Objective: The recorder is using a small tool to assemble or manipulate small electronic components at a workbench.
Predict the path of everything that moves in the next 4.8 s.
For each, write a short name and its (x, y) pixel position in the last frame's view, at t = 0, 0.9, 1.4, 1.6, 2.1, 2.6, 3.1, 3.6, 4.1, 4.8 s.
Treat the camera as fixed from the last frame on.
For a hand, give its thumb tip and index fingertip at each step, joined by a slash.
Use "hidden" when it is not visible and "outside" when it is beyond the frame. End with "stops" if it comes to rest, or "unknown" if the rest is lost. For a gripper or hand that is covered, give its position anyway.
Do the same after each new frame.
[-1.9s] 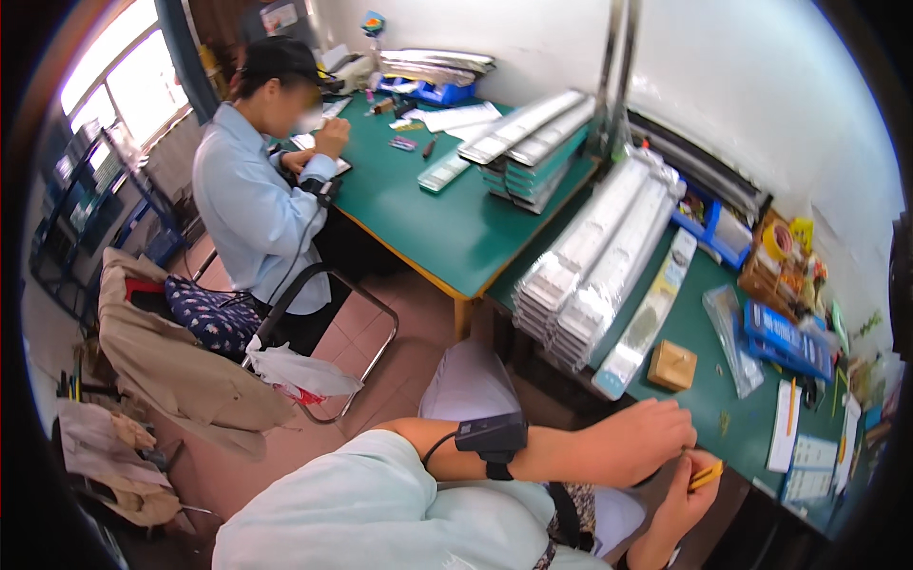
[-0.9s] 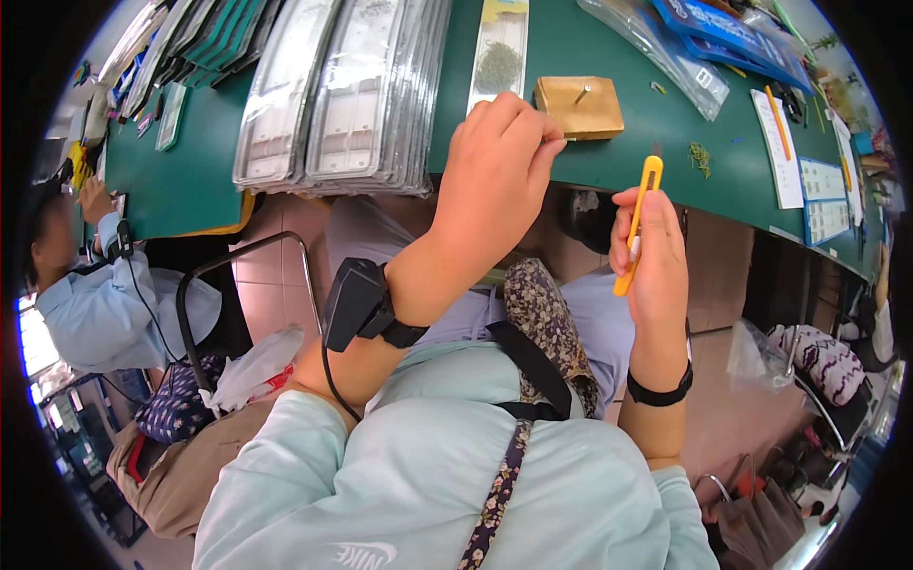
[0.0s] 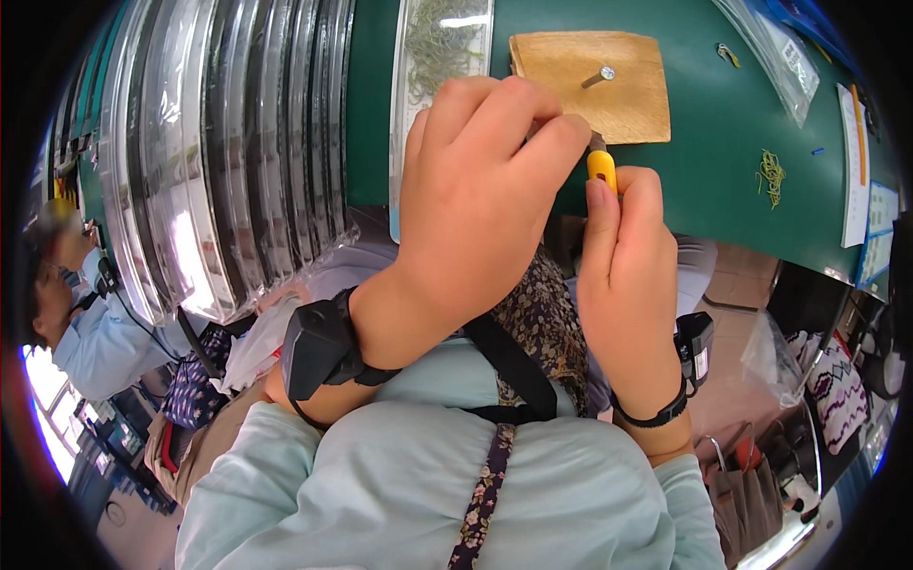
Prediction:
yellow utility knife: (602, 178) (603, 162) (604, 151) (605, 168) (608, 152) (606, 164) (598, 158) (631, 185) (667, 507) (581, 511)
small component with thin yellow wire: hidden hidden hidden hidden hidden hidden hidden hidden (625, 491) (572, 486)
left hand: (552, 141)/(567, 130) (550, 152)/(571, 136) (544, 149)/(570, 134) (548, 149)/(571, 136) (553, 141)/(576, 136) (586, 140)/(601, 136) (539, 141)/(554, 130) (564, 148)/(567, 143) (571, 479)/(573, 506) (545, 496)/(543, 507)
right hand: (587, 188)/(604, 191) (580, 183)/(607, 196) (584, 170)/(607, 185) (586, 186)/(610, 199) (586, 169)/(613, 185) (579, 172)/(607, 189) (572, 172)/(600, 188) (621, 192)/(623, 199) (601, 466)/(645, 477) (543, 472)/(582, 485)

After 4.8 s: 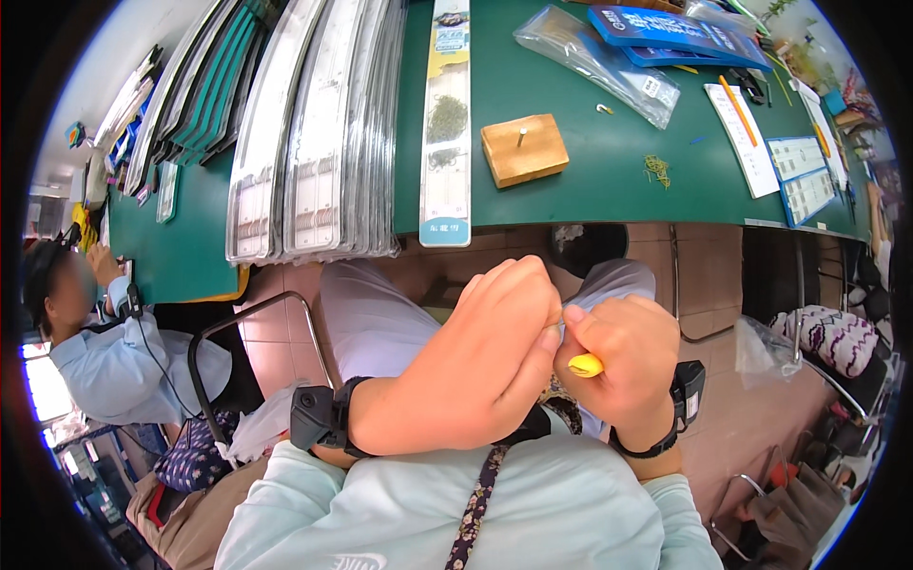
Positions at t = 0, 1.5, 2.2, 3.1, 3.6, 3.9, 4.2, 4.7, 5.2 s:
yellow utility knife: (585, 366) (655, 364) (668, 391) (660, 390) (665, 367) (663, 371) (654, 373) (661, 378) (645, 381)
small component with thin yellow wire: (562, 322) (584, 370) (588, 376) (590, 375) (592, 374) (589, 371) (588, 355) (585, 362) (585, 368)
left hand: (546, 333)/(546, 332) (566, 392)/(560, 383) (566, 392)/(557, 387) (570, 390)/(570, 382) (567, 390)/(568, 376) (568, 383)/(567, 374) (564, 373)/(560, 360) (563, 379)/(558, 365) (568, 386)/(564, 373)
right hand: (544, 344)/(568, 316) (589, 370)/(607, 345) (601, 380)/(608, 354) (593, 383)/(597, 358) (598, 379)/(615, 348) (591, 373)/(606, 342) (579, 362)/(597, 329) (588, 370)/(608, 337) (569, 376)/(583, 343)

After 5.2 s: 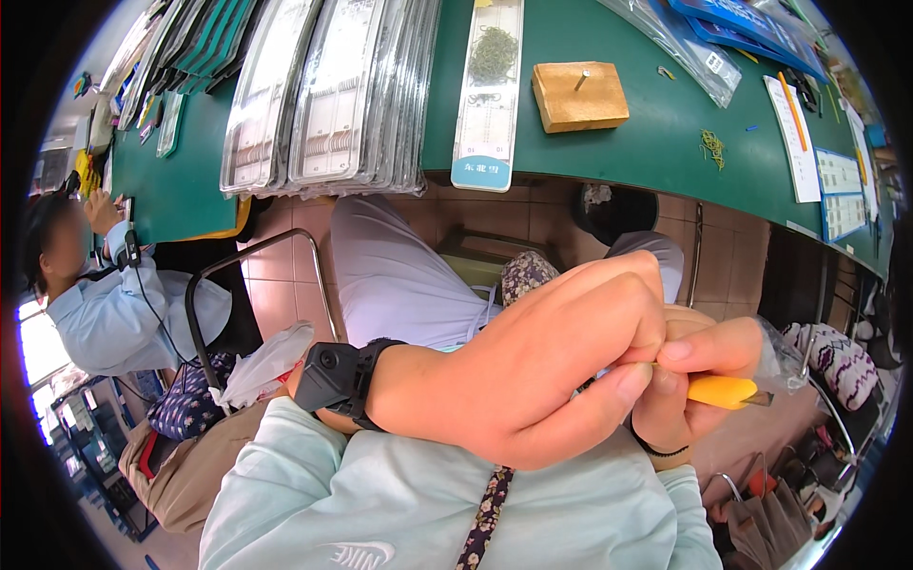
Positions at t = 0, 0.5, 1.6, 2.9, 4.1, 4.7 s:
yellow utility knife: (718, 390) (745, 376) (722, 375) (656, 197) (638, 260) (621, 394)
small component with thin yellow wire: (655, 365) (653, 382) (664, 353) hidden hidden (581, 413)
left hand: (634, 385)/(631, 368) (624, 393)/(620, 388) (643, 372)/(632, 364) (521, 316)/(514, 310) (527, 308)/(521, 309) (559, 431)/(557, 416)
right hand: (626, 367)/(665, 337) (661, 369)/(702, 327) (659, 356)/(681, 336) (649, 206)/(659, 201) (636, 265)/(636, 246) (594, 354)/(611, 344)

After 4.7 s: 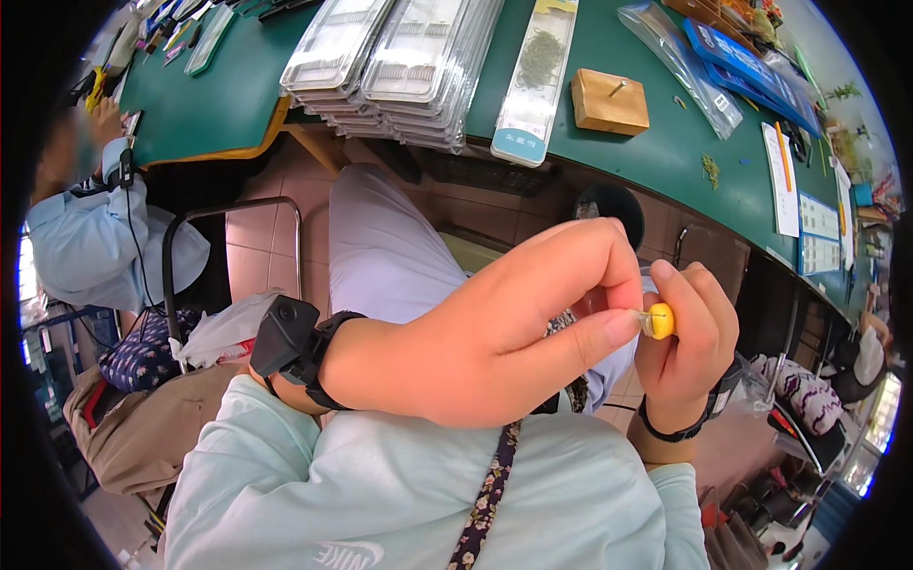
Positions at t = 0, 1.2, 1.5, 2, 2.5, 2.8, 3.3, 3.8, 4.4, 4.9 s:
yellow utility knife: (659, 321) (718, 347) (710, 347) (706, 302) (700, 319) (706, 348) (697, 377) (711, 333) (695, 331) (696, 328)
small component with thin yellow wire: (642, 315) (659, 296) (652, 295) (643, 327) (633, 358) (626, 377) hidden hidden (634, 367) (627, 359)
left hand: (620, 336)/(619, 320) (612, 295)/(631, 288) (599, 287)/(623, 284) (604, 286)/(635, 269) (596, 345)/(627, 351) (598, 345)/(621, 344) (589, 301)/(624, 298) (606, 329)/(631, 320) (625, 373)/(628, 356) (620, 355)/(614, 340)
right hand: (626, 295)/(662, 259) (651, 304)/(689, 276) (632, 300)/(664, 277) (635, 305)/(654, 298) (645, 369)/(652, 347) (631, 381)/(640, 357) (641, 329)/(654, 320) (633, 364)/(653, 344) (634, 387)/(638, 363) (624, 370)/(634, 356)

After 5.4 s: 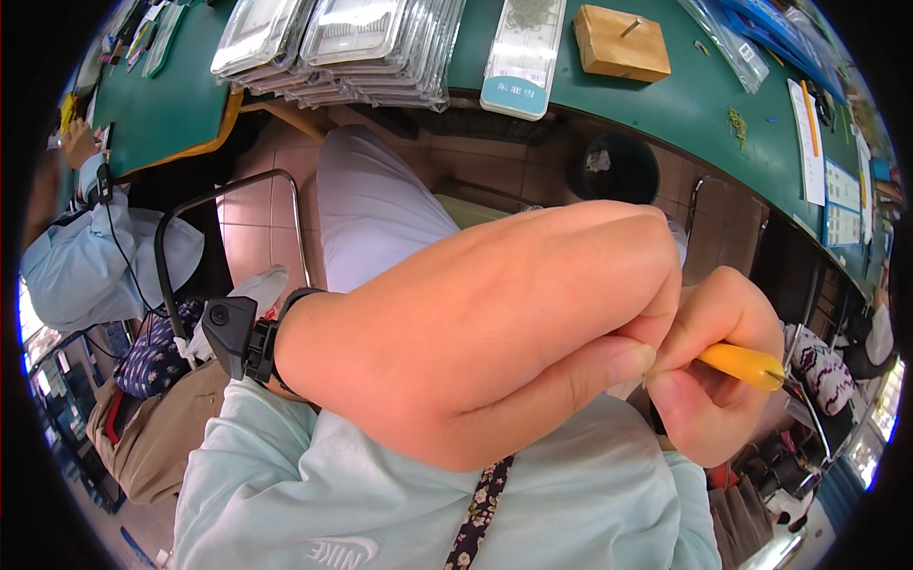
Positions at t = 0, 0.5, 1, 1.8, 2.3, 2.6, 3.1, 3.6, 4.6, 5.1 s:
yellow utility knife: (738, 363) (731, 349) (726, 359) (742, 381) (734, 359) (734, 353) (740, 366) (749, 394) (730, 362) (733, 351)
small component with thin yellow wire: (645, 380) (643, 356) (642, 383) (649, 392) (636, 368) (635, 364) hidden hidden hidden hidden
left hand: (637, 376)/(622, 354) (626, 356)/(619, 338) (641, 385)/(624, 357) (633, 387)/(618, 366) (616, 357)/(620, 333) (622, 359)/(618, 331) (615, 358)/(624, 331) (630, 384)/(618, 366) (636, 392)/(626, 374) (635, 381)/(629, 362)
right hand: (639, 397)/(661, 352) (649, 404)/(661, 366) (656, 414)/(662, 384) (646, 407)/(667, 365) (641, 387)/(662, 354) (641, 390)/(665, 354) (634, 403)/(663, 348) (637, 448)/(679, 365) (650, 426)/(653, 379) (658, 419)/(663, 376)

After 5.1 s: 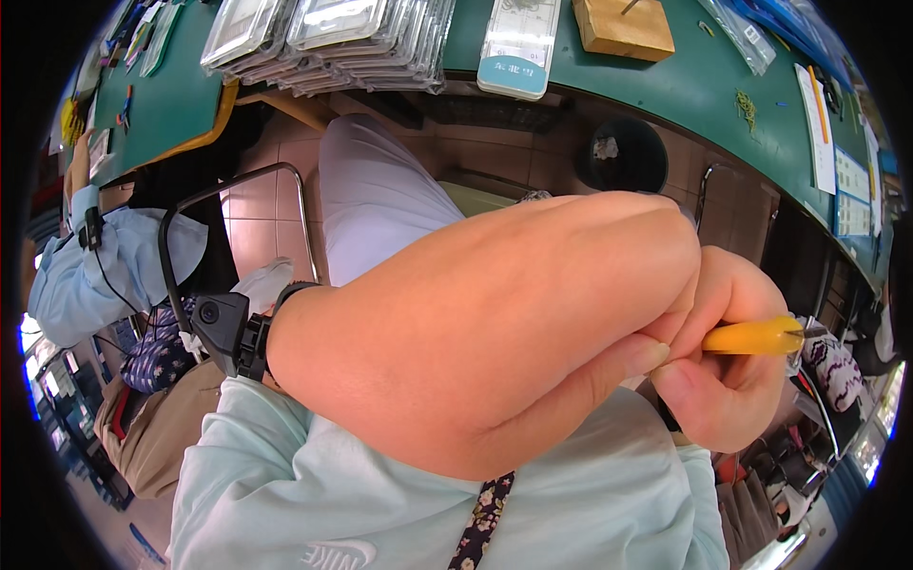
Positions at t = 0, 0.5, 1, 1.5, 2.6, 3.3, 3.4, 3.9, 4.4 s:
yellow utility knife: (750, 338) (779, 360) (762, 402) (736, 440) (681, 416) (661, 419) (660, 418) (653, 423) (640, 442)
small component with thin yellow wire: hidden (656, 371) (668, 390) hidden (643, 470) (633, 468) (628, 468) (609, 469) (611, 488)
left hand: (643, 371)/(636, 348) (649, 360)/(632, 335) (655, 384)/(649, 354) (648, 365)/(650, 354) (623, 459)/(628, 413) (620, 461)/(631, 437) (622, 464)/(624, 443) (624, 471)/(623, 446) (621, 494)/(620, 468)
right hand: (668, 414)/(674, 365) (656, 435)/(681, 365) (618, 439)/(681, 374) (631, 384)/(665, 374) (593, 489)/(625, 377) (577, 474)/(616, 392) (579, 470)/(618, 388) (575, 466)/(614, 390) (576, 487)/(605, 408)

